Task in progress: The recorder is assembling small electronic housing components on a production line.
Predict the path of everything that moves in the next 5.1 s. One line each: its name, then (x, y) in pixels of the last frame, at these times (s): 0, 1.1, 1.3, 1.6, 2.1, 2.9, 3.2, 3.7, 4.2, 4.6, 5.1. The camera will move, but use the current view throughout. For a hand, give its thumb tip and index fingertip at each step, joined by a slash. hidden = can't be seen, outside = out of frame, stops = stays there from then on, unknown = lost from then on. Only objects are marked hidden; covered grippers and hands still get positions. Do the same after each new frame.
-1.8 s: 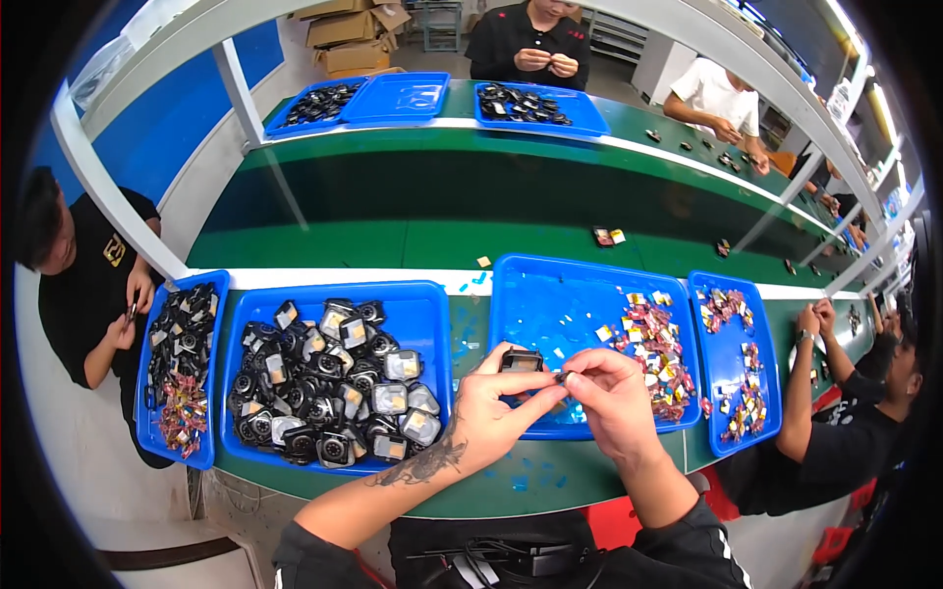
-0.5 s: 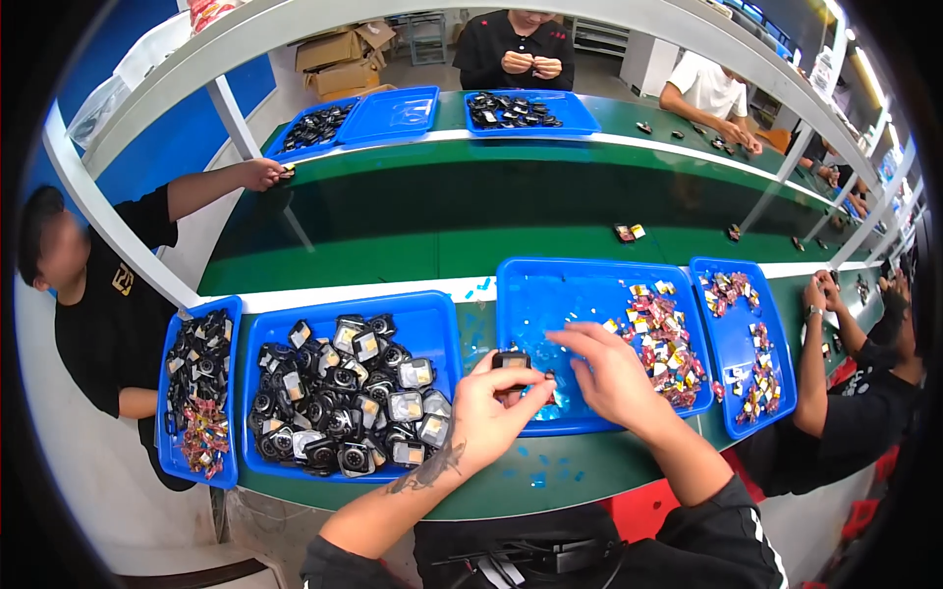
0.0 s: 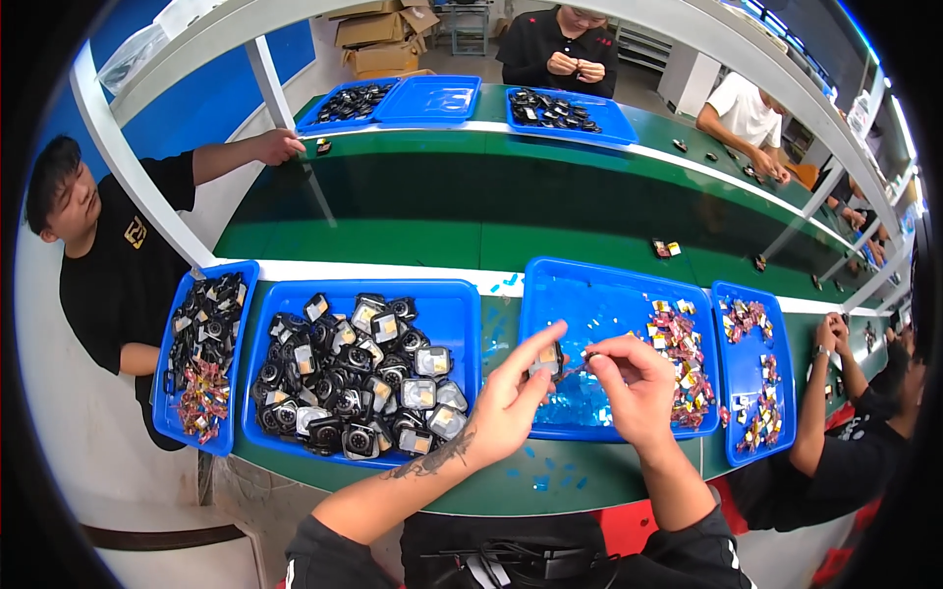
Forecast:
black plastic housing: (547, 359) (599, 347) (605, 348) (600, 346) (563, 342) (592, 365) (581, 364) (568, 373) (573, 275) (617, 242) (617, 242)
small battery with wired components: (588, 364) (600, 380) (603, 382) (609, 381) (573, 383) (617, 394) (599, 385) (582, 389) (564, 276) (612, 234) (612, 234)
black plastic housing: hidden hidden hidden hidden hidden hidden hidden hidden hidden (382, 313) (537, 344)
left hand: (551, 370)/(559, 336) (549, 379)/(557, 342) (549, 382)/(558, 348) (538, 365)/(541, 333) (538, 369)/(553, 346) (558, 392)/(568, 374) (556, 384)/(571, 370) (558, 393)/(568, 352) (439, 339)/(433, 306) (390, 321)/(389, 308) (539, 336)/(544, 312)
right hand: (587, 366)/(585, 353) (567, 371)/(569, 364) (567, 376)/(580, 378) (578, 372)/(598, 359) (565, 378)/(567, 373) (595, 376)/(596, 375) (585, 380)/(597, 366) (583, 382)/(604, 361) (591, 272)/(597, 244) (606, 230)/(606, 220) (644, 350)/(650, 335)

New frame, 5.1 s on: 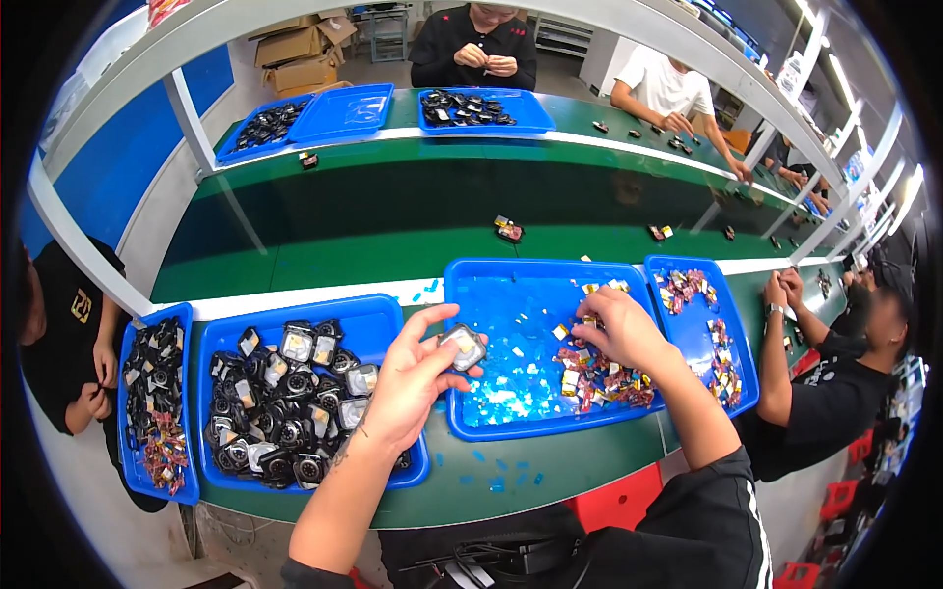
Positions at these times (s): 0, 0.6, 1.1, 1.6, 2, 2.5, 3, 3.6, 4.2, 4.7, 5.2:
black plastic housing: (463, 348) (459, 347) (459, 354) (465, 355) (464, 356) (462, 356) (480, 347) (489, 355) (486, 349) (475, 366) (491, 371)
small battery with wired components: (588, 322) (543, 362) (504, 377) (506, 375) (504, 376) (502, 384) (484, 382) (485, 387) (500, 397) (509, 406) (517, 413)
left hand: (462, 340)/(466, 315) (498, 386)/(504, 359) (503, 388)/(498, 364) (499, 387)/(496, 373) (500, 385)/(496, 373) (490, 376)/(495, 361) (477, 370)/(481, 328) (485, 381)/(490, 334) (479, 382)/(493, 357) (488, 391)/(495, 364) (499, 406)/(501, 387)
right hand: (582, 336)/(585, 320) (561, 350)/(556, 327) (512, 376)/(508, 362) (512, 359)/(512, 369) (523, 342)/(524, 333) (510, 361)/(503, 348) (500, 363)/(496, 349) (500, 365)/(508, 363) (510, 380)/(515, 364) (534, 387)/(519, 367) (532, 388)/(527, 382)

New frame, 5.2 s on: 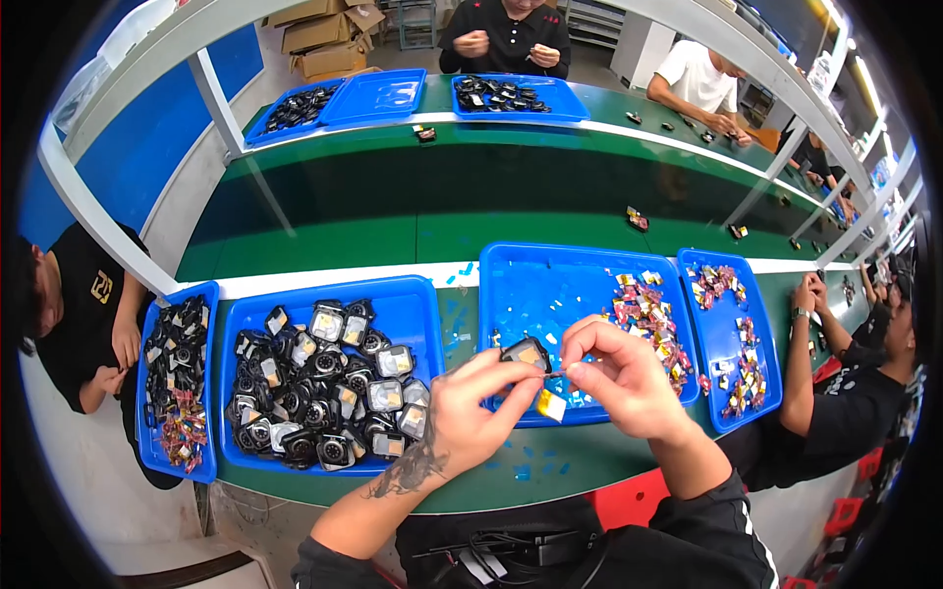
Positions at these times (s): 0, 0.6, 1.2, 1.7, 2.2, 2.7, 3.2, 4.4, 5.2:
black plastic housing: (526, 355) (526, 355) (515, 233) (539, 223) (564, 212) stops
small battery with wired components: (551, 399) (516, 377) (504, 236) (531, 219) (558, 202) stops
black plastic housing: hidden hidden hidden hidden (339, 328) (472, 324) (502, 321) (496, 343) (513, 351)
small battery with wired components: hidden hidden hidden hidden hidden hidden (598, 316) (540, 349) (537, 362)
left hand: (531, 391)/(533, 372) (525, 382)/(527, 335) (442, 390)/(427, 339) unknown
right hand: (565, 374)/(560, 368) (543, 365)/(558, 338) (528, 244)/(530, 218) (493, 227)/(490, 214) (390, 329)/(401, 321) (636, 272)/(646, 270) (604, 306)/(611, 296) (542, 350)/(548, 339) (545, 349)/(529, 330)

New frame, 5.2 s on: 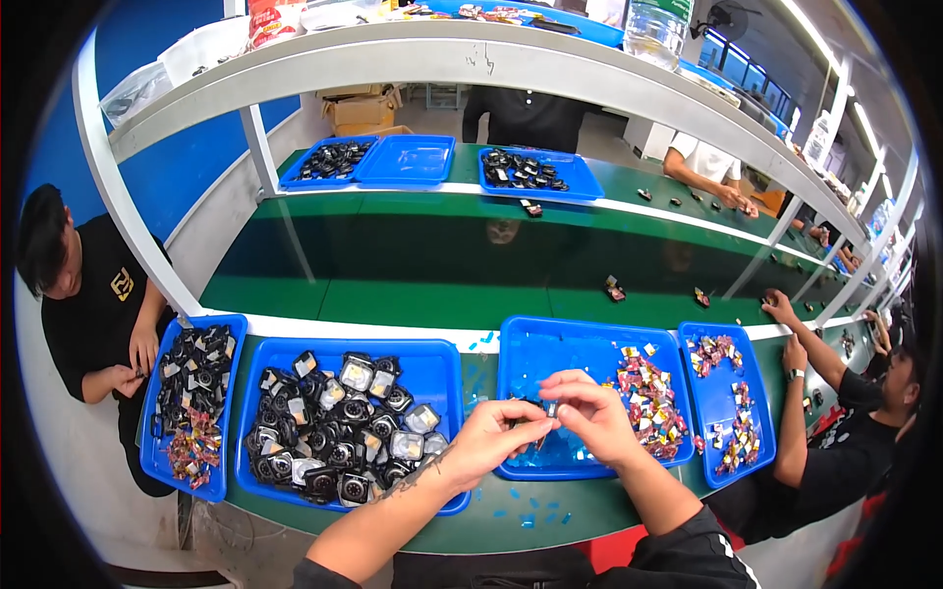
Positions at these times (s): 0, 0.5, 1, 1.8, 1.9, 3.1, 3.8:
black plastic housing: (528, 411) (529, 405) (535, 417) (550, 402) (550, 407) (550, 407) (525, 393)
small battery with wired components: (548, 421) (554, 410) (568, 429) (573, 431) (573, 441) (546, 438) (533, 419)
left hand: (546, 422)/(552, 424) (550, 421)/(553, 417) (522, 408)/(535, 390) (538, 417)/(537, 387) (544, 422)/(544, 390) (537, 426)/(546, 396) (506, 403)/(514, 385)
right hand: (556, 410)/(543, 393) (562, 410)/(551, 395) (566, 414)/(559, 404) (566, 418)/(559, 406) (569, 419)/(562, 406) (558, 422)/(571, 414) (532, 433)/(539, 414)

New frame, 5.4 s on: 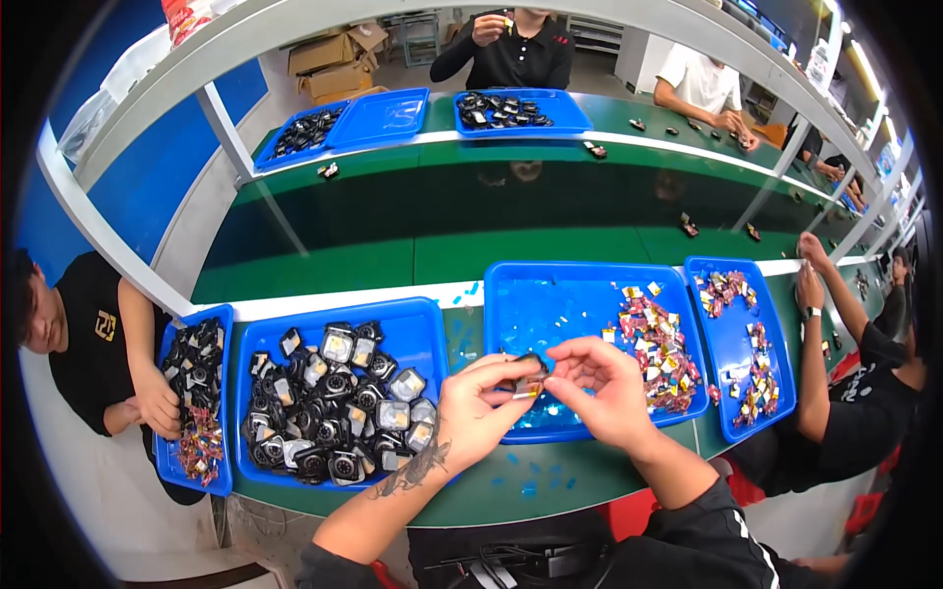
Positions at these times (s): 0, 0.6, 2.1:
left hand: (529, 397)/(534, 371) (529, 396)/(536, 359) (571, 472)/(577, 456)
right hand: (547, 386)/(551, 355) (542, 381)/(552, 333) (377, 294)/(369, 272)

